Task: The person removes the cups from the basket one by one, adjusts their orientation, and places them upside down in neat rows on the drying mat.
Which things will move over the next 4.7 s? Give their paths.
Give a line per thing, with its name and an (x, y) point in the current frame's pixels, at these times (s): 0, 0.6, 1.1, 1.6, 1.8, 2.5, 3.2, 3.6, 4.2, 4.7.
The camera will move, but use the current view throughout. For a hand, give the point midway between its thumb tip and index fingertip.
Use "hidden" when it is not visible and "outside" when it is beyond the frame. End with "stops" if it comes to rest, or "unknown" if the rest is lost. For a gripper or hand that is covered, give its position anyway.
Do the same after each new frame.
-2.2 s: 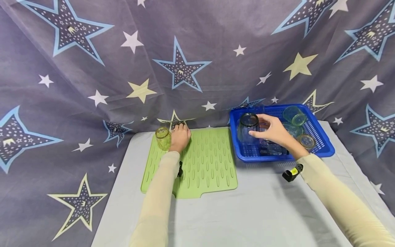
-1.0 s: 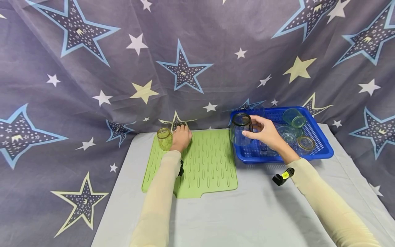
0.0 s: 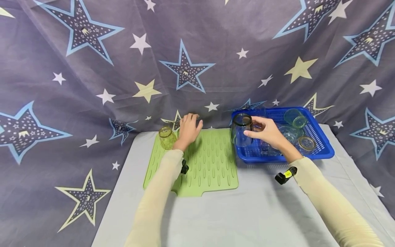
dark smoky glass: (241, 130) (238, 129) (237, 132) (236, 132) (236, 132) (236, 132) (231, 132) (229, 129) (215, 128) (209, 131)
left hand: (196, 118) (225, 110) (239, 115) (241, 118) (241, 119) (239, 118) (235, 118) (232, 115) (215, 115) (209, 119)
right hand: (240, 127) (236, 126) (232, 127) (232, 130) (232, 129) (232, 128) (228, 128) (230, 124) (246, 113) (254, 114)

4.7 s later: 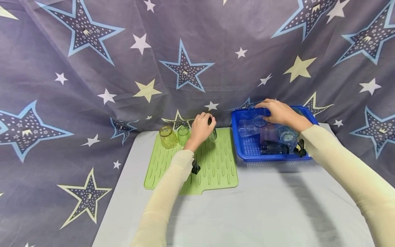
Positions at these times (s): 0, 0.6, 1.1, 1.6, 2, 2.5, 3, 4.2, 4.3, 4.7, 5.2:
dark smoky glass: (209, 130) (207, 132) (206, 134) (204, 135) stops
light blue rounded glass: (260, 118) (260, 117) (259, 117) (257, 118) (253, 120) (252, 120) (251, 119) stops
left hand: (208, 118) (207, 122) (206, 124) (205, 126) (204, 127) stops
right hand: (253, 113) (257, 113) (257, 113) (254, 118) (251, 120) stops

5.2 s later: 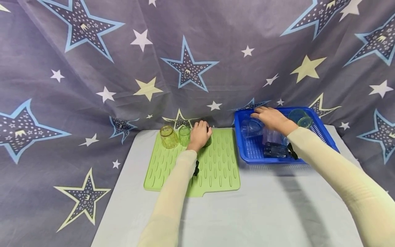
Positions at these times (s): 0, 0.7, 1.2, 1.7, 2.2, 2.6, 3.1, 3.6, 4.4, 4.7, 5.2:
light blue rounded glass: (255, 124) (254, 122) (254, 120) (255, 118) (258, 116) (257, 117) (251, 121) (249, 123) (247, 123) (247, 123) (244, 125)
right hand: (252, 121) (251, 121) (250, 120) (251, 118) (254, 116) (253, 118) (247, 119) (244, 121) stops

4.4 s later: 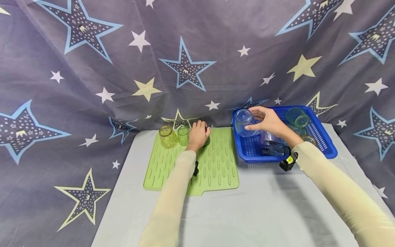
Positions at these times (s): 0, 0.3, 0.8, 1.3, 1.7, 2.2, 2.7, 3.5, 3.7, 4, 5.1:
light blue rounded glass: (245, 122) (244, 122) (242, 123) (241, 124) (240, 125) (239, 125) (237, 125) (238, 127) (238, 127) (237, 127) (229, 126)
left hand: (202, 127) (202, 127) (202, 127) (202, 128) (204, 128) (212, 114) (232, 107) (238, 113) (238, 113) (236, 113) (230, 117)

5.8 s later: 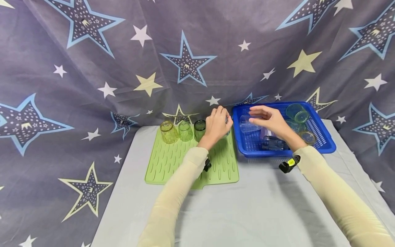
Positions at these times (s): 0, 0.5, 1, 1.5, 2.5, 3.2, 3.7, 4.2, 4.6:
light blue rounded glass: (224, 126) (222, 129) (222, 131) (222, 131) (221, 132) stops
left hand: (222, 117) (223, 119) (223, 123) (221, 123) (222, 128) (222, 130) stops
right hand: (245, 115) (248, 117) (253, 115) (254, 121) (257, 133) (246, 122) (243, 121) (239, 122) (238, 123)

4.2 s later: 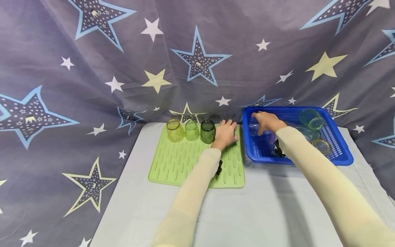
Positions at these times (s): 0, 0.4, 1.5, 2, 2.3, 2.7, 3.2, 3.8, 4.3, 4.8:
clear tall tumbler: (257, 126) (255, 127) (258, 123) (262, 119) (268, 114) (272, 109) (275, 104) (270, 106) (268, 108) (265, 112)
left hand: (230, 133) (230, 134) (231, 133) (231, 133) (231, 132) (231, 132) (231, 132) (235, 120) (245, 105) (258, 103)
right hand: (249, 125) (248, 126) (256, 121) (263, 118) (271, 114) (276, 111) (278, 108) (272, 107) (269, 110) (265, 114)

